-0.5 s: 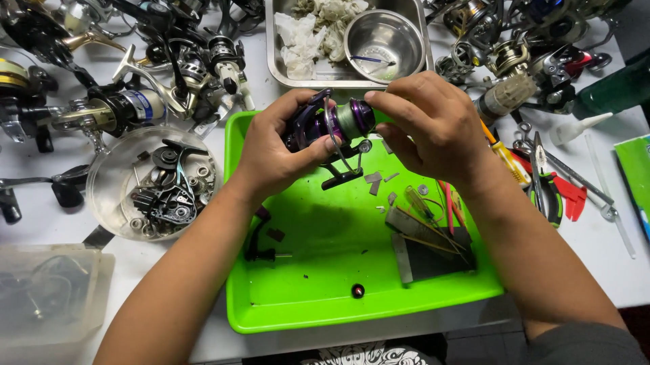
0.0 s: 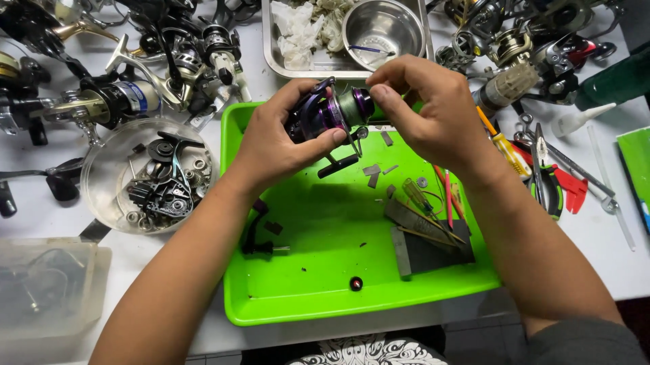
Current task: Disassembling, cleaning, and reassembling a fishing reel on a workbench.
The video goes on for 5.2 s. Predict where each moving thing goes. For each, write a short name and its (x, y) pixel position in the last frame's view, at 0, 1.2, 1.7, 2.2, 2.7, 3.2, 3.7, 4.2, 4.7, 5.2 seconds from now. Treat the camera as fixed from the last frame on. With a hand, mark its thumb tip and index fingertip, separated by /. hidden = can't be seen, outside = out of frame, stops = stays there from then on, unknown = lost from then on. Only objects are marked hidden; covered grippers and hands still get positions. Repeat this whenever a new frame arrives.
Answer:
purple and black spinning reel: (325, 115) (328, 121) (332, 123) (330, 122) (328, 119) (328, 120) (335, 133) (331, 125) stops
left hand: (341, 136)/(327, 99) (342, 142)/(329, 102) (345, 147)/(333, 100) (347, 154)/(332, 101) (341, 134)/(329, 99) (343, 135)/(330, 100) (354, 160)/(336, 109) (332, 122)/(336, 107) (338, 128)/(336, 102) (349, 149)/(331, 101)
right hand: (376, 93)/(375, 94) (377, 108)/(368, 93) (378, 102)/(377, 103) (379, 120)/(373, 101) (375, 118)/(368, 93) (377, 123)/(375, 107) (376, 110)/(385, 130) (378, 121)/(375, 105) (379, 124)/(373, 98) (383, 116)/(377, 100)

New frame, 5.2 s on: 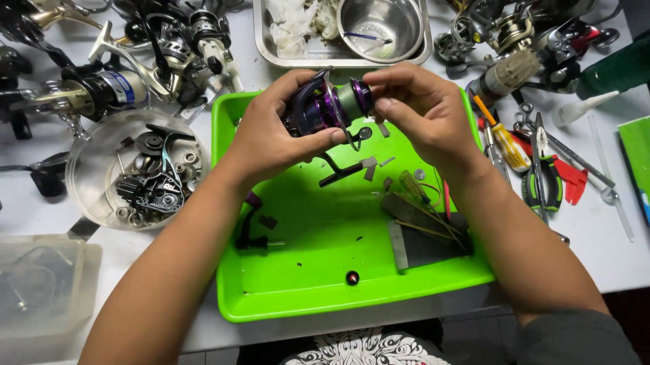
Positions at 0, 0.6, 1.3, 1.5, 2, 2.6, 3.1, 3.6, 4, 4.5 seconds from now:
purple and black spinning reel: (323, 107) (321, 108) (332, 97) (331, 80) (335, 102) (331, 103) (338, 111) (335, 113) (336, 110) (334, 108)
left hand: (342, 138)/(324, 88) (332, 132)/(324, 85) (348, 125)/(335, 67) (346, 113)/(334, 57) (349, 122)/(340, 72) (347, 126)/(338, 76) (329, 85)/(341, 81) (334, 95)/(340, 86) (346, 133)/(339, 87) (347, 129)/(337, 92)
right hand: (378, 103)/(371, 85) (376, 106)/(367, 81) (383, 85)/(380, 79) (385, 87)/(381, 54) (381, 81)/(380, 103) (381, 104)/(376, 79) (366, 127)/(362, 85) (366, 124)/(359, 94) (367, 121)/(361, 87) (364, 125)/(360, 88)

